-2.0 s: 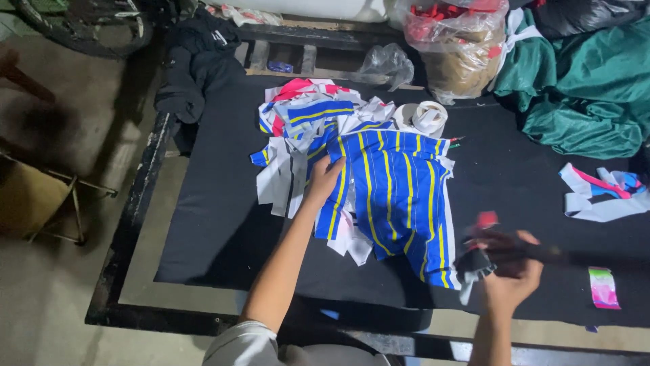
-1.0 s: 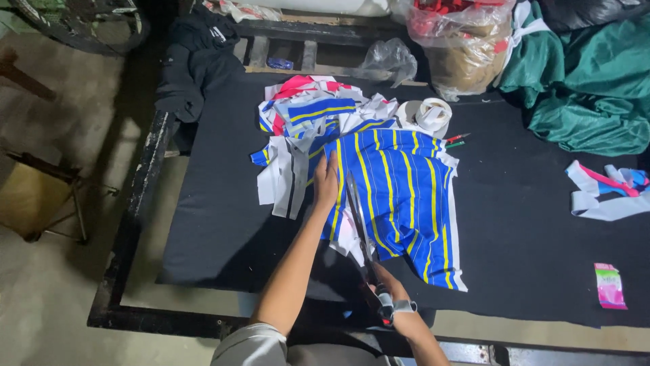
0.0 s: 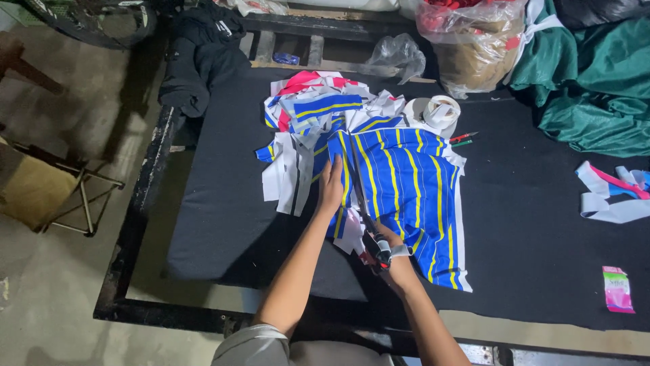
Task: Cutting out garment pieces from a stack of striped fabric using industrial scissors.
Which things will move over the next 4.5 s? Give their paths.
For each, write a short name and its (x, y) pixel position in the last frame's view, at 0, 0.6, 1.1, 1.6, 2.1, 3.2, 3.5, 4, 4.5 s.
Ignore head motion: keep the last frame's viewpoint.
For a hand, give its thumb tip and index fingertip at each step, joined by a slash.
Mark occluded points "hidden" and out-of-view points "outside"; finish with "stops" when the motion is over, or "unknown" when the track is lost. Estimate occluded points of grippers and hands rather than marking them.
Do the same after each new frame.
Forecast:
large tailor's scissors: (366, 219) (365, 217) (365, 215) (365, 215) (365, 216) (362, 196) stops
right hand: (359, 239)/(356, 230) (361, 232)/(359, 218) (358, 232)/(354, 228) (358, 231)/(354, 228) (359, 229)/(357, 225) (361, 213)/(355, 206) (362, 213)/(358, 204) (362, 207)/(360, 197) (361, 212)/(358, 200)

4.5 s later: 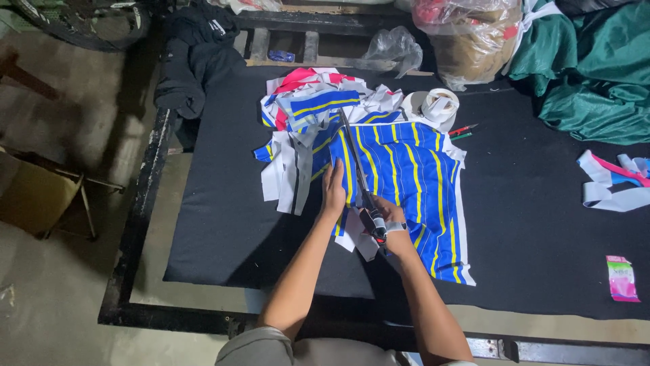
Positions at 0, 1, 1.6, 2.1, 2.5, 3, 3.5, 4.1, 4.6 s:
large tailor's scissors: (363, 193) (421, 233) (499, 235) (492, 241) stops
narrow blue strip with yellow stripe: hidden (329, 187) (319, 201) (350, 230) (340, 255) (367, 258) (371, 208) (317, 57) (326, 119)
left hand: (339, 165)/(339, 154) (319, 168)/(322, 168) (332, 212)/(313, 181) (370, 261)/(356, 215) (353, 265)/(321, 222) (360, 291)/(340, 229) (352, 251)/(348, 243) (337, 231)/(338, 220) (339, 230)/(341, 220)
right hand: (361, 210)/(359, 198) (406, 236)/(416, 210) (499, 274)/(498, 267) (385, 269)/(392, 243) (360, 275)/(361, 279) (387, 250)/(386, 232) (396, 183)/(414, 155) (333, 29)/outside (367, 55)/(370, 51)

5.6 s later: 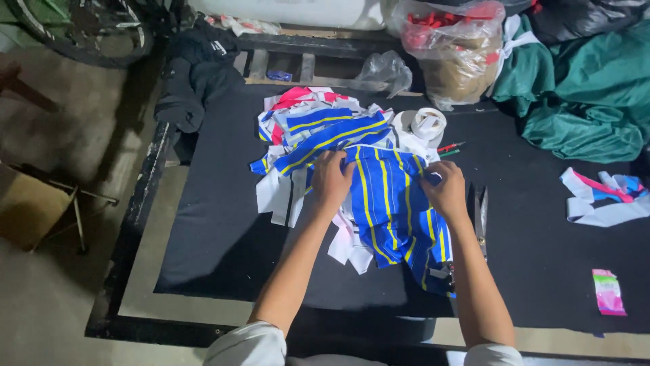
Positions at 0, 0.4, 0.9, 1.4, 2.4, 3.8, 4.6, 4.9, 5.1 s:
blue and yellow striped fabric panel: (394, 206) (394, 213) (375, 260) (379, 261) (337, 305) (374, 202) (369, 218) (369, 219) (370, 178)
left hand: (355, 166)/(346, 157) (342, 185)/(343, 181) (327, 251)/(333, 246) (331, 273)/(334, 264) (303, 303)/(312, 282) (339, 249)/(317, 232) (320, 293)/(306, 267) (321, 279)/(331, 274) (335, 180)/(328, 167)
right hand: (422, 181)/(426, 170) (420, 193)/(428, 184) (387, 269)/(389, 262) (369, 268)/(375, 271) (363, 341)/(375, 327) (421, 249)/(434, 239) (408, 290)/(408, 280) (407, 270)/(400, 257) (419, 217)/(417, 178)

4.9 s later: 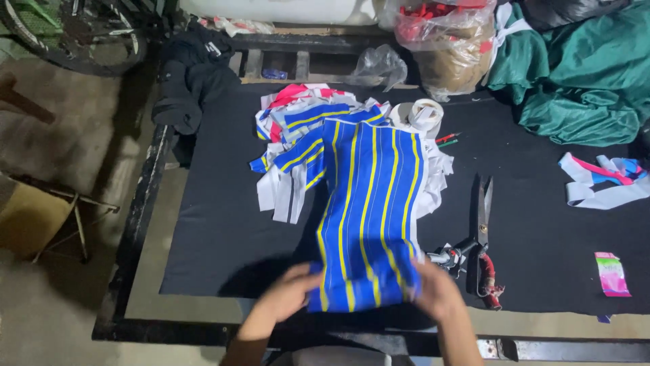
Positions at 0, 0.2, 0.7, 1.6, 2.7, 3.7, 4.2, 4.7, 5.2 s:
large tailor's scissors: (482, 239) (482, 239) (482, 239) (501, 269) (431, 279) (396, 314) stops
blue and yellow striped fabric panel: (370, 213) (369, 171) (373, 148) (373, 173) (370, 171) stops
left hand: (324, 274)/(334, 269) (334, 173)/(327, 161) (342, 187)/(343, 189) (341, 222)/(336, 230) (349, 215)/(356, 208) (354, 192)/(352, 195) (348, 199)/(341, 193) (346, 206)/(342, 195) (352, 212)/(341, 198)
right hand: (410, 262)/(402, 250) (420, 208)/(415, 169) (454, 180)/(447, 190) (466, 259)/(482, 258) (427, 280)/(418, 270) (401, 347)/(389, 341) (388, 326)/(369, 309) (377, 330)/(364, 313) (378, 332)/(366, 316)

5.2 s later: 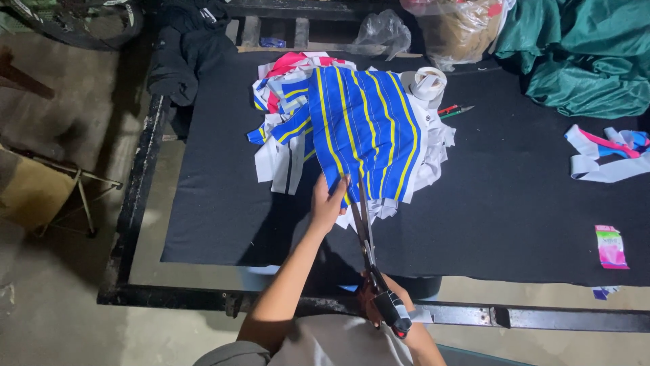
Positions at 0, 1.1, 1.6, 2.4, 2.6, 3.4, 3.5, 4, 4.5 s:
left hand: (346, 178)/(335, 166) (347, 188)/(338, 168) (353, 204)/(353, 181) (350, 206)/(355, 182) (345, 206)/(348, 181) (345, 198)/(347, 178) (344, 200)/(347, 185) (345, 195)/(348, 175) (346, 195)/(349, 174)
right hand: (369, 294)/(358, 280) (367, 290)/(356, 275) (371, 286)/(358, 274) (369, 295)/(360, 274) (371, 289)/(357, 277) (366, 281)/(359, 267) stops

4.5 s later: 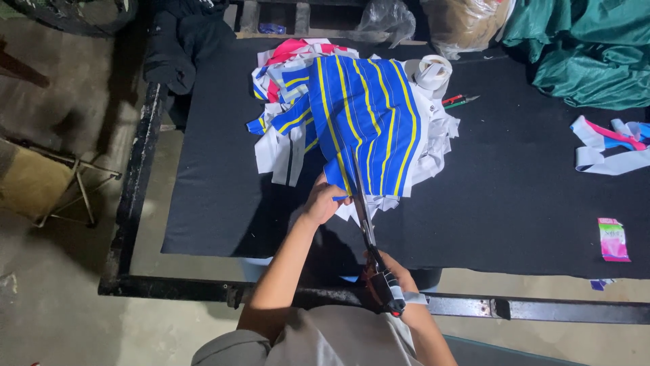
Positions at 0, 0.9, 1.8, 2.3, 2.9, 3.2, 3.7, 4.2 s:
large tailor's scissors: (370, 242) (370, 242) (371, 246) (370, 244) (369, 243) (368, 244) (422, 261) (463, 208)
left hand: (347, 186)/(350, 165) (346, 188)/(349, 168) (343, 191)/(349, 170) (344, 189)/(351, 167) (342, 191)/(349, 169) (343, 192)/(350, 173) (327, 184)/(329, 177) (325, 175)/(336, 168)
right hand: (369, 275)/(361, 259) (370, 272)/(362, 261) (371, 274)/(363, 263) (371, 276)/(365, 264) (368, 278)/(364, 267) (367, 277)/(364, 265) (426, 295)/(424, 270) (445, 235)/(466, 222)

